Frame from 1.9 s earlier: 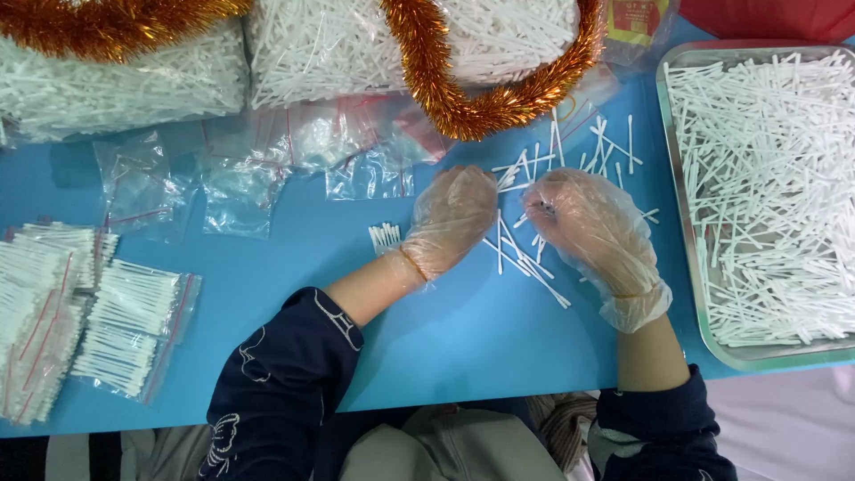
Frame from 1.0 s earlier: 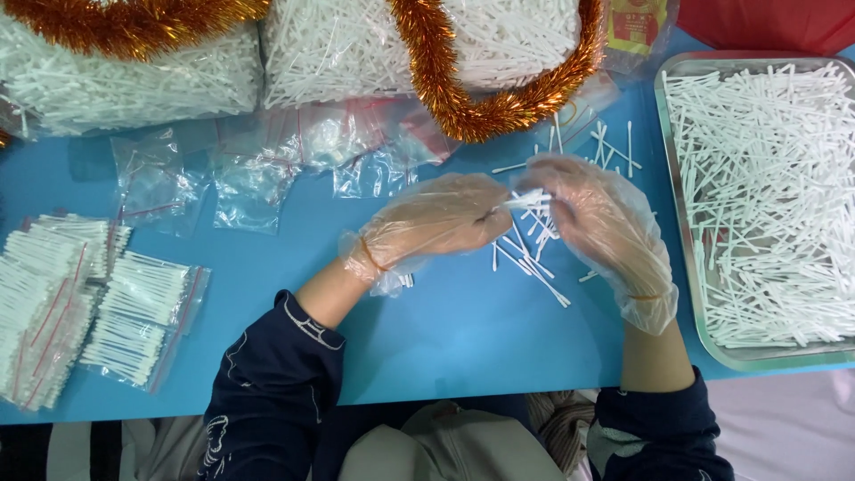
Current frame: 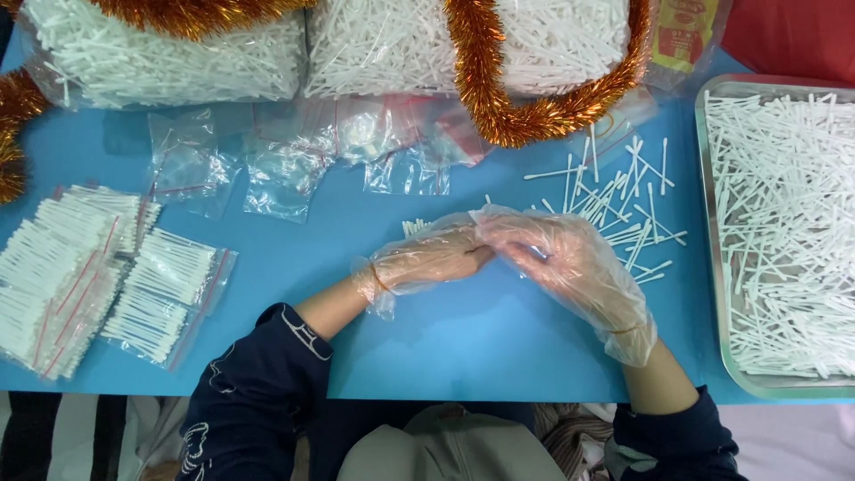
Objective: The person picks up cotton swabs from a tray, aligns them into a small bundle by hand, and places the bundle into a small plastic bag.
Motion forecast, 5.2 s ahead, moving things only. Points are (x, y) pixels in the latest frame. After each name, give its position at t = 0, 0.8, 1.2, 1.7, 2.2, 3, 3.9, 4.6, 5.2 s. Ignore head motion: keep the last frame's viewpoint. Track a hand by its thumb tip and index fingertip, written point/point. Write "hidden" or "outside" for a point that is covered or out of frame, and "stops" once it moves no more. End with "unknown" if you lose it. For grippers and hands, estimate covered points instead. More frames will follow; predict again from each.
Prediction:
bundle of white cotton swabs: (522, 224) (514, 229) (514, 228) (512, 227) (515, 230) (492, 212) (506, 234) (490, 258) (474, 280)
left hand: (489, 254)/(501, 254) (515, 250)/(526, 271) (510, 251)/(528, 264) (513, 253)/(541, 256) (509, 254)/(533, 243) (505, 200)/(526, 215) (508, 251)/(518, 248) (478, 249)/(469, 261) (461, 296)/(449, 311)
right hand: (499, 243)/(480, 230) (531, 227)/(525, 212) (535, 223)/(531, 204) (523, 228)/(515, 197) (523, 222)/(518, 214) (500, 245)/(494, 231) (504, 236)/(493, 205) (466, 244)/(454, 233) (486, 291)/(473, 229)

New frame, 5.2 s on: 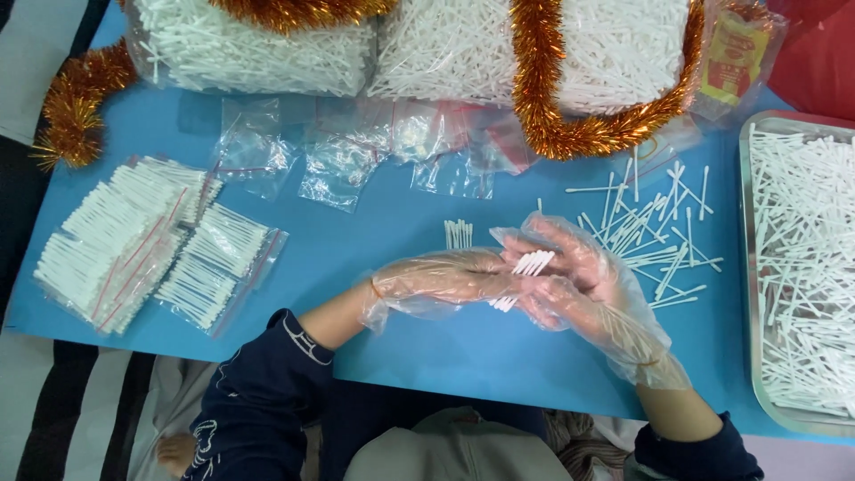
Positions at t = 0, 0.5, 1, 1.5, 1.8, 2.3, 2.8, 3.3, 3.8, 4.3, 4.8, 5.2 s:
bundle of white cotton swabs: (524, 274) (488, 275) (498, 262) (455, 248) (448, 250) (433, 249) (467, 243) stops
small bunch of white cotton swabs: hidden hidden hidden hidden hidden hidden hidden hidden hidden (607, 253) (622, 184) (624, 192)
left hand: (513, 285)/(496, 300) (483, 292)/(480, 305) (457, 230)/(459, 215) (433, 249)/(424, 233) (442, 264)/(431, 237) (419, 257)/(403, 241) (506, 302)/(513, 277) (568, 282)/(613, 241) (570, 268)/(572, 242) (581, 239)/(553, 238) (595, 190)/(588, 206) (604, 194)/(611, 209)
right hand: (537, 283)/(531, 224) (490, 280)/(474, 247) (494, 239)/(487, 227) (515, 254)/(500, 211) (475, 267)/(469, 222) (456, 259)/(453, 220) (555, 234)/(560, 204) (623, 212)/(639, 179) (614, 218)/(619, 197) (621, 222)/(628, 201) (639, 239)/(657, 222) (512, 295)/(506, 267)

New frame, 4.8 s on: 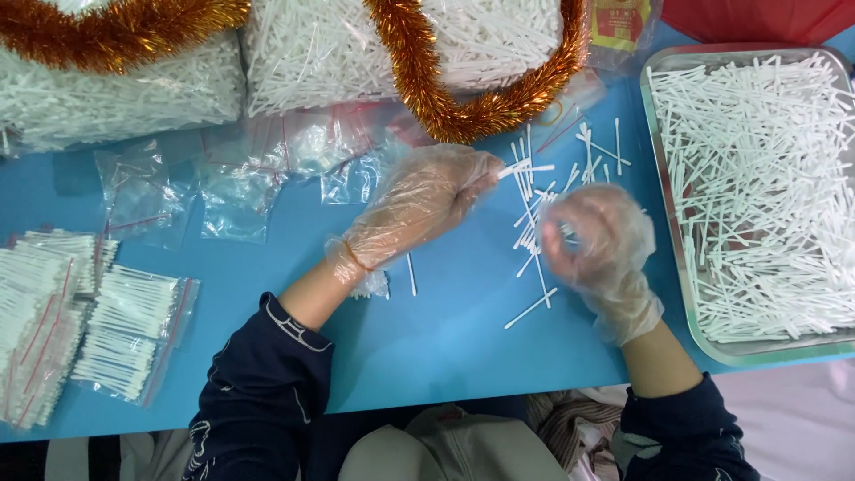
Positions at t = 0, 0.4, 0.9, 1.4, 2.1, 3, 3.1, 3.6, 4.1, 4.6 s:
small bunch of white cotton swabs: (512, 170) (504, 183) (491, 189) (478, 188) (481, 212) (465, 169) (464, 168) (487, 204) (488, 211) (475, 235)
left hand: (486, 181)/(484, 199) (485, 189)/(496, 203) (488, 178)/(498, 191) (473, 182)/(488, 192) (478, 210)/(495, 209) (455, 185)/(471, 186) (457, 184)/(474, 184) (483, 203)/(495, 196) (492, 223)/(504, 219) (482, 249)/(486, 244)
right hand: (544, 221)/(553, 202) (436, 300)/(428, 272) (496, 240)/(500, 232) (499, 246)/(505, 230) (488, 240)/(488, 231) (465, 260)/(458, 256) (475, 252)/(471, 244) (481, 227)/(476, 222) (517, 226)/(520, 204) (481, 244)/(464, 217)

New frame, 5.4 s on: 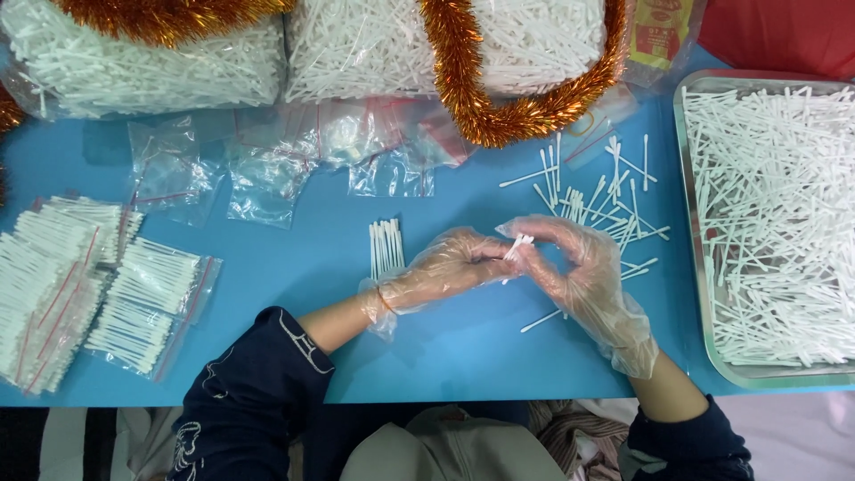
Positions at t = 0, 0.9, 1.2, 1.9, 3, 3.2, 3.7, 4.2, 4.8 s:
small bunch of white cotton swabs: (516, 253) (496, 208) (513, 222) hidden hidden hidden hidden hidden hidden
small clear zip bag: (265, 188) (265, 188) (265, 188) (265, 188) (268, 174) (278, 181) (274, 172) (300, 193) (411, 210)
left hand: (521, 268)/(532, 266) (513, 216)/(505, 232) (517, 238)/(529, 229) (417, 214)/(448, 213) (204, 244)/(200, 226) (217, 231)/(210, 231) (209, 230)/(211, 232) (153, 236)/(157, 227) (332, 259)/(307, 181)
right hand: (514, 250)/(511, 227) (506, 271)/(496, 255) (523, 251)/(534, 211) (456, 280)/(413, 290) (269, 249)/(260, 226) (251, 220)/(231, 186) (267, 208)/(249, 200) (222, 235)/(206, 207) (363, 235)/(363, 246)

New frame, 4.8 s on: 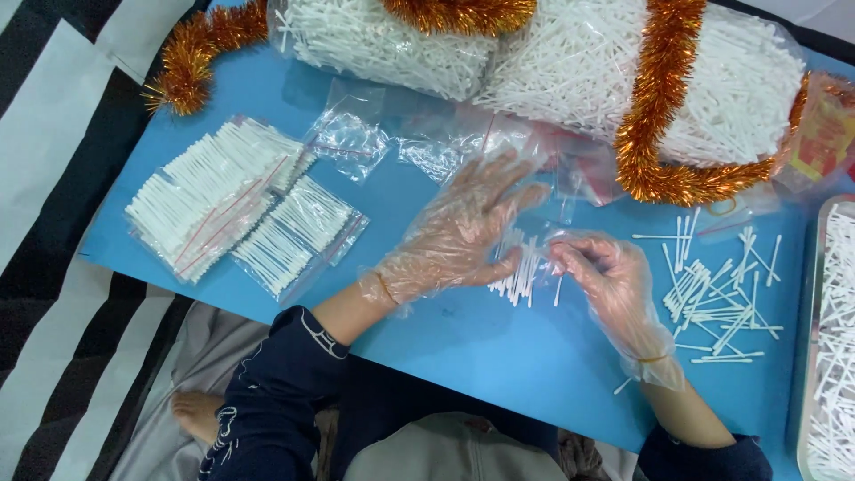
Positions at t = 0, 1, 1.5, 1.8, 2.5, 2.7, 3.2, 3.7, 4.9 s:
small clear zip bag: (550, 234) (545, 264) (540, 269) (538, 271) (551, 262) (561, 240) (558, 250) (564, 246) (561, 296)
left hand: (520, 255)/(542, 184) (537, 308)/(572, 245) (530, 318)/(561, 241) (527, 319)/(559, 242) (535, 326)/(570, 261) (545, 319)/(556, 280) (543, 296)/(539, 274) (524, 263)/(522, 268) (542, 340)/(577, 280)
right hand: (560, 244)/(553, 253) (563, 258)/(551, 271) (556, 273)/(547, 266) (544, 281)/(535, 262) (540, 278)/(539, 278) (567, 262)/(567, 262) (538, 288)/(539, 276) (538, 291)/(559, 273) (550, 280)/(544, 286)

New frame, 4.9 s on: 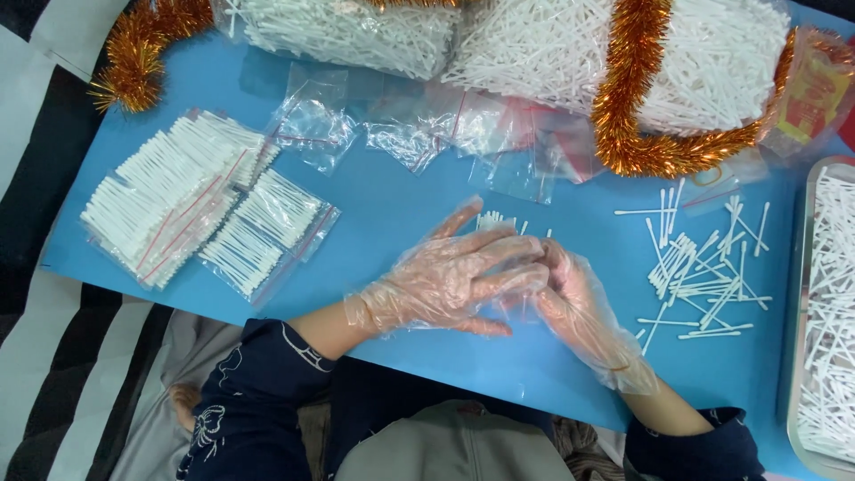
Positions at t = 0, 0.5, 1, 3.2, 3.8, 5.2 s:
bundle of white cotton swabs: (497, 253) (497, 253) (507, 241) hidden hidden (539, 239)
small clear zip bag: (521, 287) (437, 213) (435, 204) (435, 204) (435, 204) (483, 235)
left hand: (513, 330)/(544, 267) (450, 239)/(461, 176) (509, 274)/(463, 227) (543, 285)/(542, 285) (531, 299)/(522, 278) (480, 263)/(495, 186)
right hand: (515, 270)/(512, 275) (548, 247)/(553, 225) (536, 263)/(531, 223) (544, 252)/(527, 242) (507, 285)/(499, 255) (530, 260)/(545, 269)

